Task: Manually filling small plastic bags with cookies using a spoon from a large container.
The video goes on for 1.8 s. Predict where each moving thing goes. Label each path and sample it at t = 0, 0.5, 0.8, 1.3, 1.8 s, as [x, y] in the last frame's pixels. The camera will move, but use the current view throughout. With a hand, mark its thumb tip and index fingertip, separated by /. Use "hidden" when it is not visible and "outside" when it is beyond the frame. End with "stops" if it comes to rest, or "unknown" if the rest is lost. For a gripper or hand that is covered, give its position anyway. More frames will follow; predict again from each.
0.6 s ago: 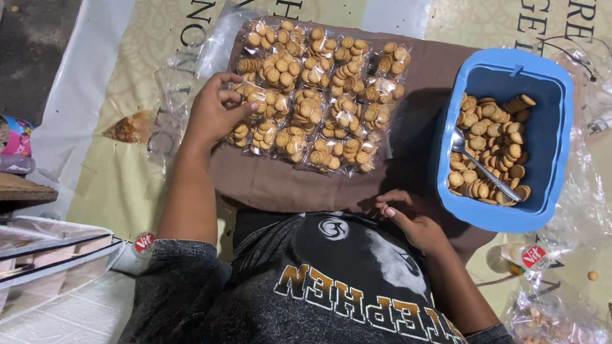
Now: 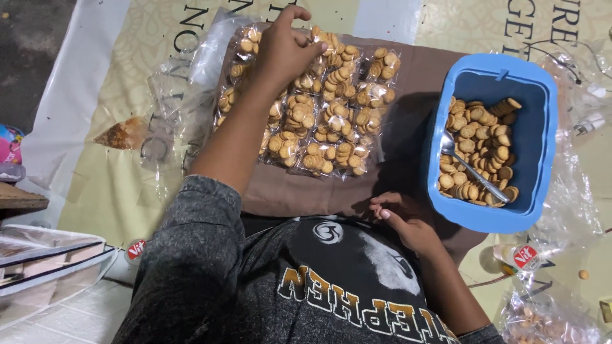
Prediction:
left hand: [323, 46]/[308, 22] [330, 43]/[319, 37] [328, 48]/[319, 46] [331, 48]/[318, 37] [390, 147]/[392, 116]

